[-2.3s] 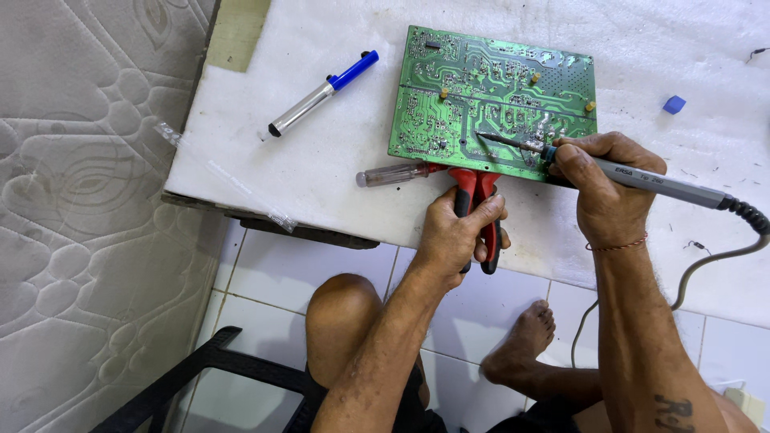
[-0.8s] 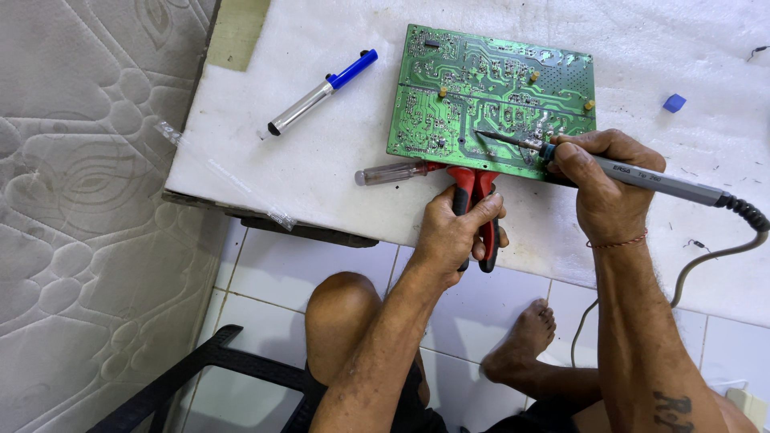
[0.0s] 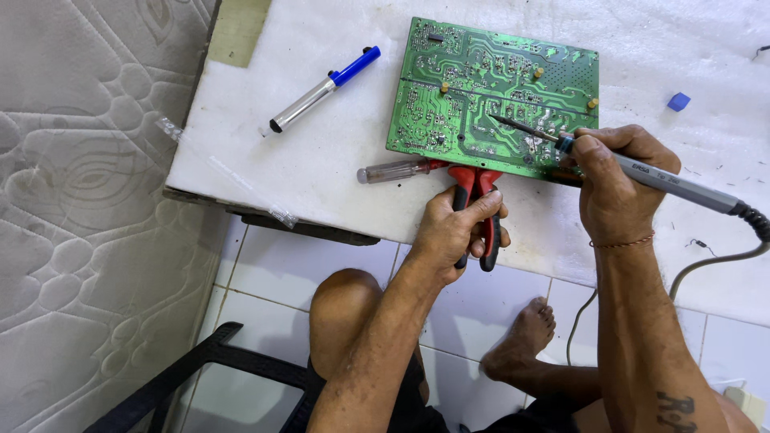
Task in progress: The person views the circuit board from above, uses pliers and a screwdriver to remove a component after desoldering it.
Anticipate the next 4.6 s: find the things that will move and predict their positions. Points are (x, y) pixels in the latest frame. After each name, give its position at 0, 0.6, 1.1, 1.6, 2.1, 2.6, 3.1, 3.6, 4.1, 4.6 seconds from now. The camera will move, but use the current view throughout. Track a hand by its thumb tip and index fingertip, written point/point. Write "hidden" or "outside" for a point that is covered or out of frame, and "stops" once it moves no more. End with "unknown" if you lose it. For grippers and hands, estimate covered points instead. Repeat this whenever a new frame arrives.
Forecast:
green circuit board: (496, 99) (494, 99) (502, 86) (508, 61) (507, 49) (520, 53) (521, 54) (518, 56) stops
red and black pliers: (476, 195) (476, 197) (482, 230) (495, 241) (502, 145) (507, 118) (507, 115) (517, 118) (515, 119) (512, 123)
grey soldering iron: (626, 166) (563, 198) (580, 175) (625, 117) (645, 88) (641, 92) (640, 97) (627, 108) (623, 112) (621, 115)
left hand: (499, 194)/(495, 203) (501, 197)/(496, 203) (507, 239)/(500, 233) (519, 256)/(519, 236) (525, 156)/(526, 143) (535, 121)/(532, 118) (532, 119)/(530, 119) (545, 117)/(530, 129) (543, 116)/(537, 123) (539, 120)/(531, 129)
right hand: (583, 141)/(585, 145) (517, 188)/(534, 148) (549, 140)/(560, 123) (575, 94)/(602, 57) (593, 50)/(630, 11) (592, 64)/(623, 27) (594, 67)/(623, 30) (587, 74)/(610, 40) (586, 77)/(607, 41) (580, 82)/(605, 45)

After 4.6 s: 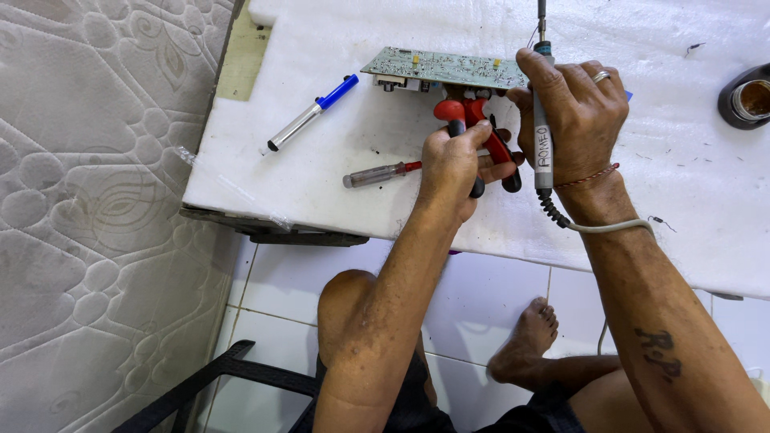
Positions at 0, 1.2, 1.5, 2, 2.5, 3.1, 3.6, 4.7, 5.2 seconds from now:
green circuit board: (452, 70) (451, 73) (448, 73) (456, 84) (455, 98) stops
red and black pliers: (467, 125) (463, 124) (461, 123) (451, 141) (441, 174) stops
grey soldering iron: (543, 107) (538, 117) (533, 121) (518, 141) (522, 167) (538, 163) stops
left hand: (486, 120)/(484, 129) (487, 116)/(481, 125) (481, 114)/(481, 120) (480, 137)/(471, 144) (464, 171)/(459, 176) stops
right hand: (505, 84)/(521, 54) (501, 89)/(518, 65) (501, 94)/(513, 70) (495, 122)/(492, 97) (494, 148)/(499, 122) (500, 141)/(507, 141) (494, 150)/(506, 143) stops

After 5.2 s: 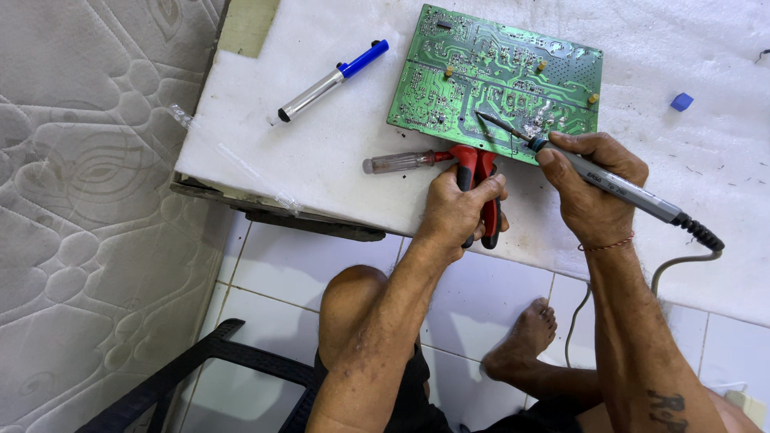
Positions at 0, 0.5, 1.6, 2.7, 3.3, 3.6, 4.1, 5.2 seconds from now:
grey soldering iron: (586, 170) (579, 174) (583, 169) (591, 158) (602, 137) (604, 139) (601, 146) (590, 166)
right hand: (545, 151)/(556, 144) (537, 156)/(549, 146) (545, 144)/(552, 144) (542, 141)/(556, 134) (565, 117)/(573, 132) (563, 122)/(570, 133) (563, 128)/(565, 136) (543, 150)/(557, 141)

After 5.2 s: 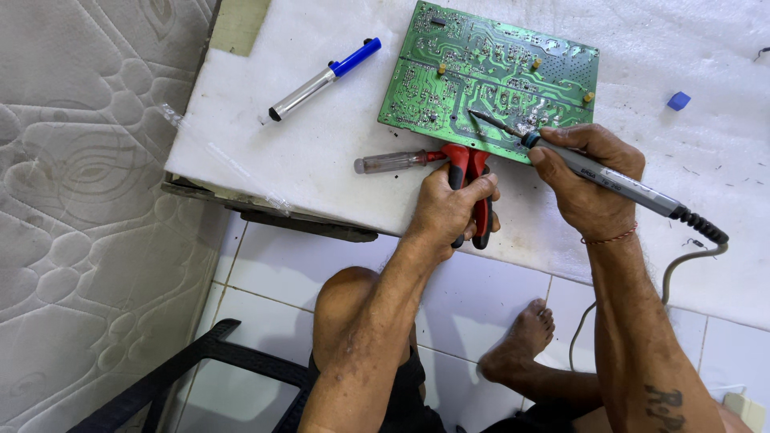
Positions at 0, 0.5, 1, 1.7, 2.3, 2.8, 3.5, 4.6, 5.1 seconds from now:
green circuit board: (490, 83) (489, 82) (488, 82) (486, 81) (489, 80) (488, 80) (488, 80) (485, 83) (494, 66)
red and black pliers: (466, 173) (465, 173) (466, 172) (466, 172) (467, 172) (467, 171) (467, 171) (466, 175) (465, 201)
grey soldering iron: (582, 166) (558, 182) (563, 175) (569, 173) (574, 173) (567, 178) (556, 185) (541, 188) (577, 155)
clear-handled screwdriver: (395, 161) (395, 161) (395, 161) (395, 161) (395, 161) (395, 161) (395, 161) (393, 143) (393, 148)
left hand: (493, 175)/(488, 180) (495, 175)/(486, 180) (496, 178)/(487, 179) (494, 175)/(486, 179) (495, 176)/(485, 180) (495, 175)/(487, 179) (497, 178)/(489, 181) (497, 182)/(488, 182) (491, 208)/(484, 210)
right hand: (535, 150)/(549, 140) (514, 162)/(530, 153) (522, 148)/(539, 145) (536, 147)/(543, 146) (542, 148)/(546, 147) (530, 152)/(541, 149) (516, 156)/(531, 156) (510, 166)/(505, 135) (557, 112)/(554, 96)

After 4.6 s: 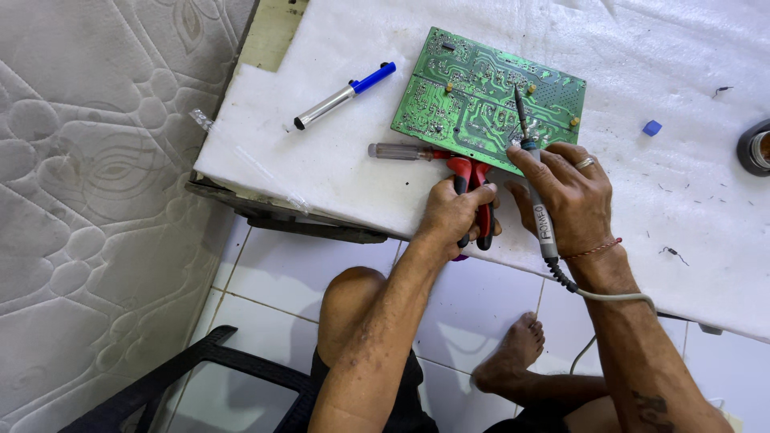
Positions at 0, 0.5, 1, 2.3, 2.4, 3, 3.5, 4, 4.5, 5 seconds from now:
green circuit board: (490, 103) (499, 89) (506, 79) (516, 72) (517, 73) (513, 73) (513, 74) (504, 75) (506, 95) (501, 109)
red and black pliers: (470, 184) (471, 205) (485, 222) (490, 158) (488, 153) (490, 134) (490, 126) (494, 128) (478, 158) (474, 180)
grey soldering iron: (538, 195) (569, 166) (594, 137) (607, 126) (607, 127) (603, 134) (600, 136) (584, 147) (565, 176) (557, 192)
left hand: (498, 190)/(489, 191) (494, 212)/(487, 214) (505, 237)/(508, 211) (512, 152)/(508, 157) (510, 148)/(506, 153) (510, 133)/(499, 138) (508, 123)/(493, 137) (525, 127)/(504, 130) (511, 162)/(501, 164) (506, 186)/(494, 187)
right hand: (510, 175)/(506, 148) (551, 130)/(549, 115) (565, 108)/(577, 81) (573, 97)/(592, 69) (572, 100)/(592, 70) (567, 104)/(589, 76) (565, 107)/(586, 78) (551, 117)/(570, 96) (542, 151)/(547, 126) (534, 172)/(535, 149)

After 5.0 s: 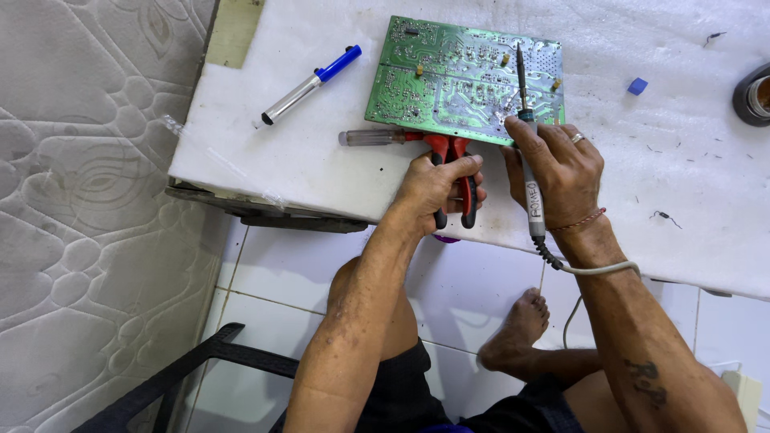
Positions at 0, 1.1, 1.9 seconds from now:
grey soldering iron: (529, 162) (562, 158) (549, 164)
right hand: (505, 144)/(503, 120) (519, 132)/(528, 131) (509, 139)/(520, 135)

